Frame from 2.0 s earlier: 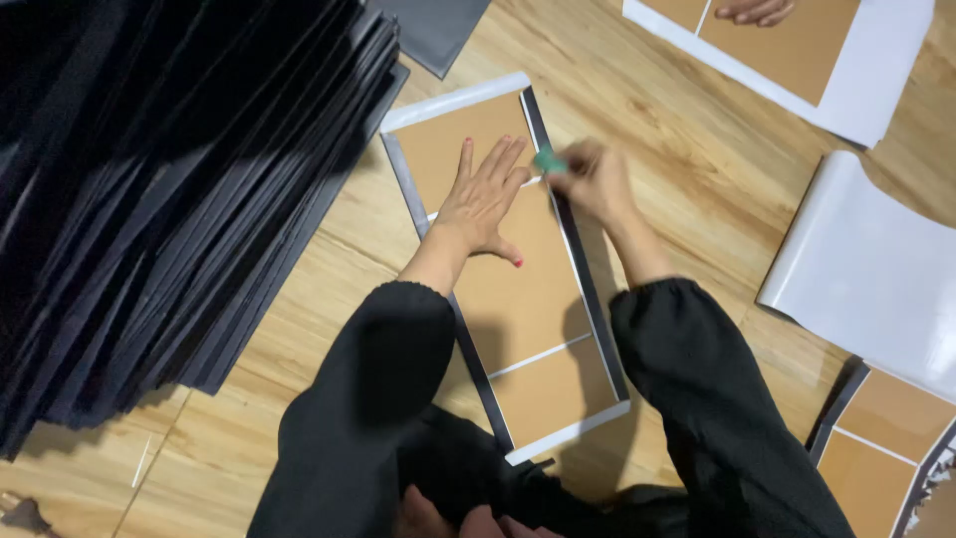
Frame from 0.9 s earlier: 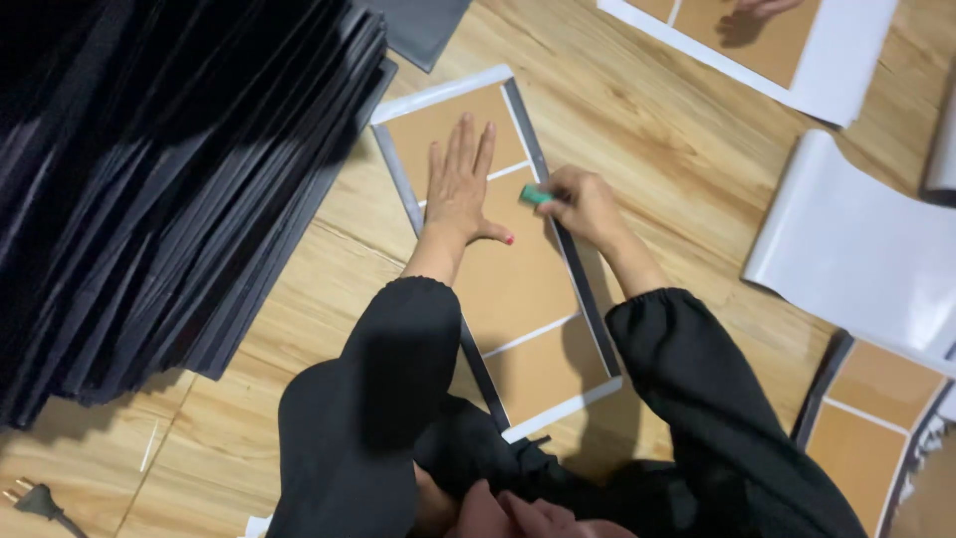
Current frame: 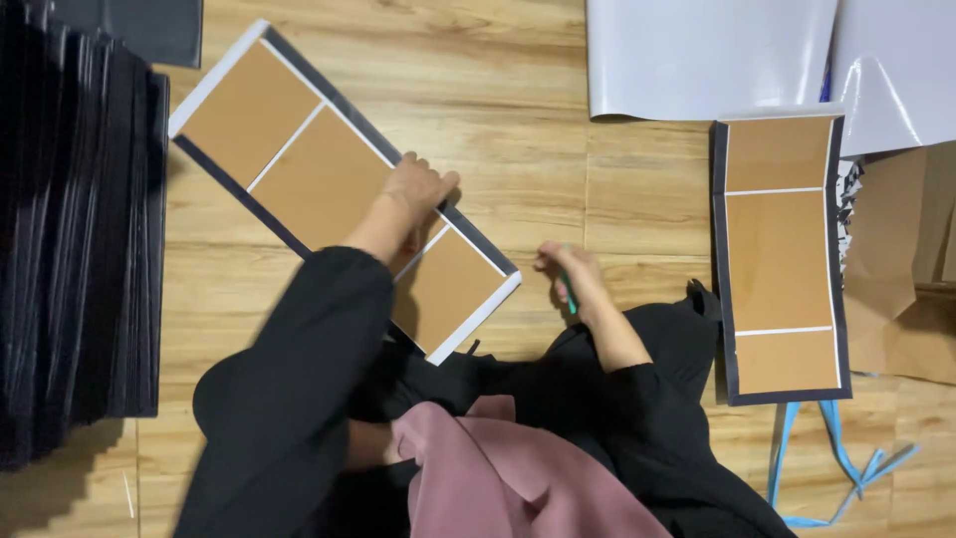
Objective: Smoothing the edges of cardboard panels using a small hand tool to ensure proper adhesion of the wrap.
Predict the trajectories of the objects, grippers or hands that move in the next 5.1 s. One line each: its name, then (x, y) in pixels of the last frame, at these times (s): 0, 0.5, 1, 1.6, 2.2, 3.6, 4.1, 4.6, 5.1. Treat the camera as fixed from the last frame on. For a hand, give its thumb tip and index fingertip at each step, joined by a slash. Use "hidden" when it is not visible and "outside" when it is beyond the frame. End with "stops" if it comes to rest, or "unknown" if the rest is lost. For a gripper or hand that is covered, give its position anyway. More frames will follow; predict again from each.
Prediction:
small green hand tool: (568, 291) (554, 213) (522, 217) (531, 157) (519, 191) (516, 252) (552, 276) (592, 230) (628, 234)
cardboard panel with black wrap: (341, 191) (354, 151) (363, 224) (359, 227) (355, 230) (353, 230) (353, 229) (388, 201) (409, 117)
left hand: (438, 199)/(453, 189) (450, 163)/(415, 113) (461, 264)/(511, 173) (471, 225)/(512, 198) (473, 217)/(503, 205) (444, 206)/(463, 176) (506, 231)/(524, 224) (516, 172)/(511, 184) (175, 34)/(103, 4)
right hand: (545, 244)/(542, 253) (513, 218)/(537, 219) (510, 228)/(525, 213) (527, 163)/(532, 144) (521, 205)/(524, 190) (519, 265)/(522, 252) (552, 285)/(557, 266) (595, 217)/(595, 203) (688, 202)/(619, 193)

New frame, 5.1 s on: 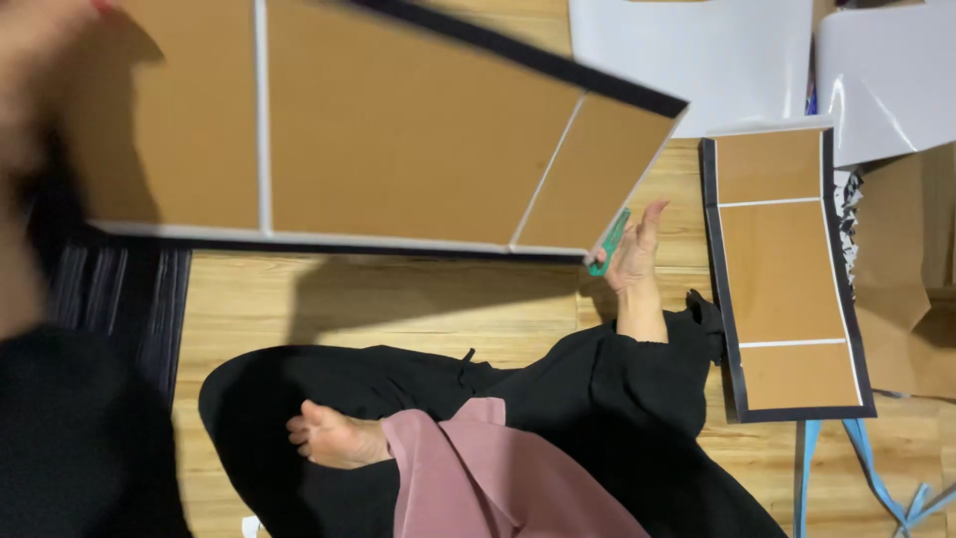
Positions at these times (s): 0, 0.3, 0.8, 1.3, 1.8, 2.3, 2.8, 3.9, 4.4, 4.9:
small green hand tool: (609, 242) (551, 248) (491, 272) (487, 182) (495, 268) (489, 182) (532, 244) (373, 58) (451, 209) (509, 238)
cardboard panel with black wrap: (396, 134) (390, 251) (349, 255) (349, 255) (347, 257) (349, 262) (352, 265) hidden hidden hidden
cardboard panel with black wrap: hidden hidden (385, 92) (385, 92) (385, 92) (385, 92) (385, 92) (385, 92) (388, 114) (380, 222)
left hand: (199, 66)/(147, 46) (292, 219)/(236, 196) (471, 246)/(499, 222) (464, 287)/(490, 215) (462, 286)/(486, 218) (462, 233)/(468, 188) (325, 272)/(305, 203) unknown
right hand: (663, 209)/(600, 205) (527, 261)/(550, 243) (482, 283)/(486, 249) (489, 190)/(491, 174) (497, 281)/(498, 272) (490, 191)/(493, 176) (533, 246)/(530, 236) (349, 63)/(354, 21) (440, 207)/(444, 178) (488, 261)/(513, 226)

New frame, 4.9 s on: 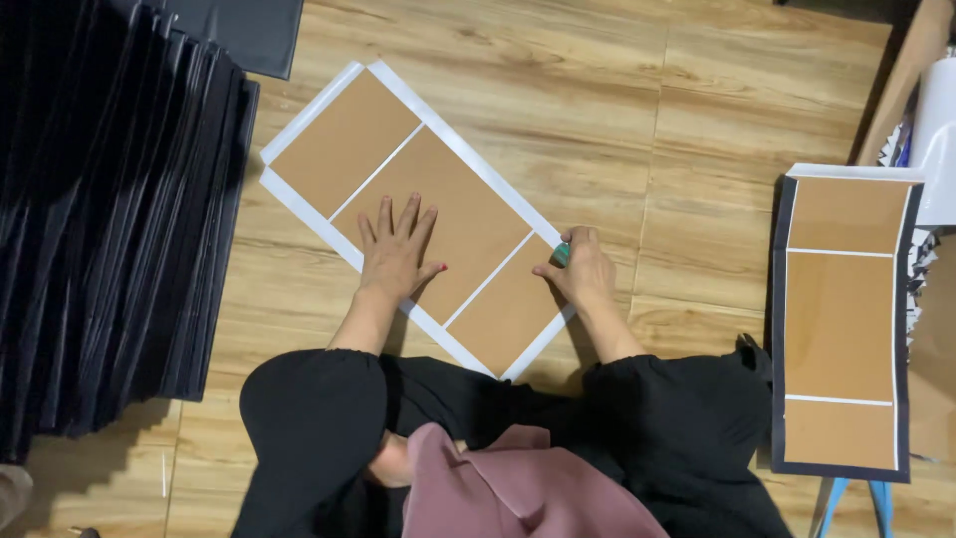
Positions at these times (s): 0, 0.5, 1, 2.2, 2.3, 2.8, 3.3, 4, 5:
small green hand tool: (562, 254) (546, 266) (555, 233) (541, 293) (547, 303) (437, 166) (435, 172) (390, 83) (415, 125)
cardboard panel with black wrap: (429, 221) (424, 220) (412, 229) stops
left hand: (444, 266)/(433, 210) (461, 240)/(499, 189) (479, 252)/(485, 195) (447, 202)/(461, 176) (435, 183)/(448, 150) (400, 166)/(413, 131) (394, 166)/(394, 112) (390, 159)/(400, 146) (395, 160)/(390, 155)
right hand: (537, 276)/(567, 241) (528, 288)/(549, 247) (561, 230)/(542, 223) (547, 297)/(545, 290) (552, 305)/(548, 301) (445, 169)/(436, 161) (448, 179)/(447, 172) (392, 96)/(396, 79) (420, 134)/(422, 121)

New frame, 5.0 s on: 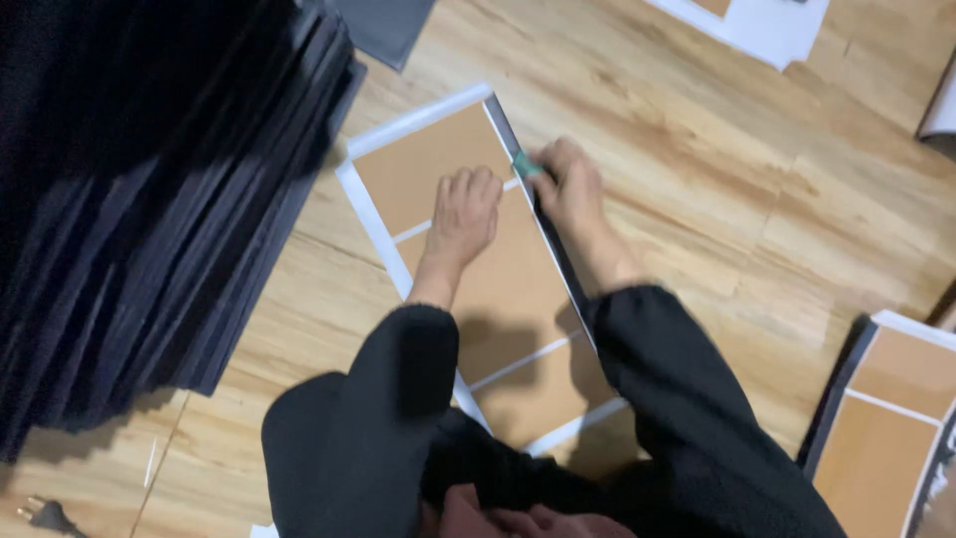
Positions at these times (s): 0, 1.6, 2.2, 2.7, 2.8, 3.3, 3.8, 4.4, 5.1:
small green hand tool: (526, 166) (732, 437) (616, 373) (627, 380) (622, 381) (604, 422) (586, 360) (572, 387) (537, 280)
right hand: (527, 177)/(534, 164) (796, 440)/(710, 389) (594, 390)/(615, 361) (596, 396)/(616, 373) (594, 397)/(617, 379) (601, 429)/(607, 381) (591, 370)/(590, 359) (584, 387)/(583, 384) (540, 285)/(542, 270)

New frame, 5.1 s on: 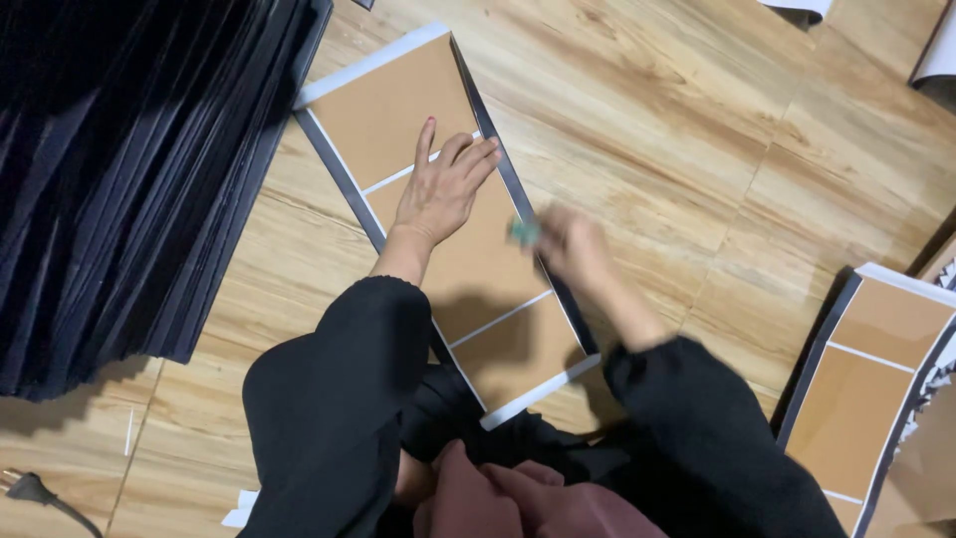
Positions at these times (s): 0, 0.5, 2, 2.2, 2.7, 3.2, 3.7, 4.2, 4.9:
small green hand tool: (524, 232) (564, 362) (478, 138) (475, 31) (441, 64) (528, 164) (601, 353) (612, 351) (667, 344)
cardboard panel with black wrap: (457, 239) (459, 241) (455, 235) (458, 231) (458, 229) (460, 240) (459, 246) (463, 243) (548, 208)
left hand: (472, 173)/(500, 150) (464, 166)/(494, 123) (448, 105)/(461, 81) (441, 101)/(457, 79) (447, 109)/(452, 105) (471, 155)/(456, 99) (498, 332)/(567, 270) (518, 329)/(582, 299) (655, 261)/(632, 188)
right hand: (527, 237)/(529, 221) (570, 350)/(569, 341) (482, 140)/(487, 121) (480, 53)/(489, 38) (453, 67)/(450, 43) (524, 183)/(531, 165) (606, 369)/(611, 353) (586, 369)/(604, 340) (633, 354)/(645, 336)

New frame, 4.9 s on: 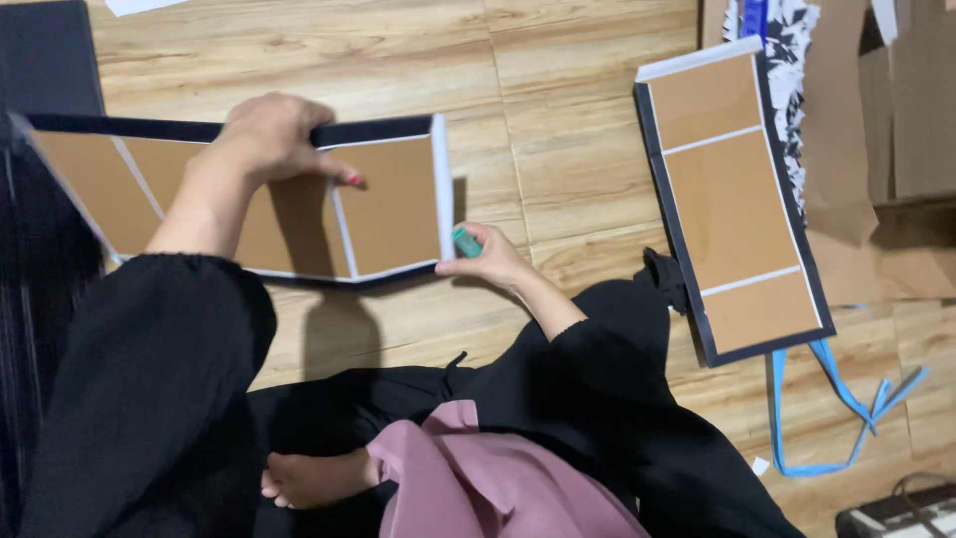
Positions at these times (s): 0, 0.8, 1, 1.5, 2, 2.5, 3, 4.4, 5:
small green hand tool: (466, 242) (439, 272) (440, 225) (392, 173) (448, 271) (375, 156) (450, 278) hidden hidden
cardboard panel with black wrap: (246, 202) (287, 299) (283, 292) (290, 297) stops
left hand: (363, 187)/(321, 146) (421, 248)/(443, 212) (421, 257)/(424, 213) (420, 257)/(419, 214) (415, 253)/(415, 218) (414, 254)/(414, 218) (401, 257)/(379, 219) (380, 293)/(357, 252) (378, 294)/(356, 252)
right hand: (439, 267)/(448, 247) (436, 282)/(435, 241) (443, 228)/(446, 222) (400, 177)/(395, 164) (455, 276)/(451, 267) (384, 167)/(378, 152) (454, 289)/(456, 271) (422, 310)/(411, 293) (422, 303)/(409, 283)

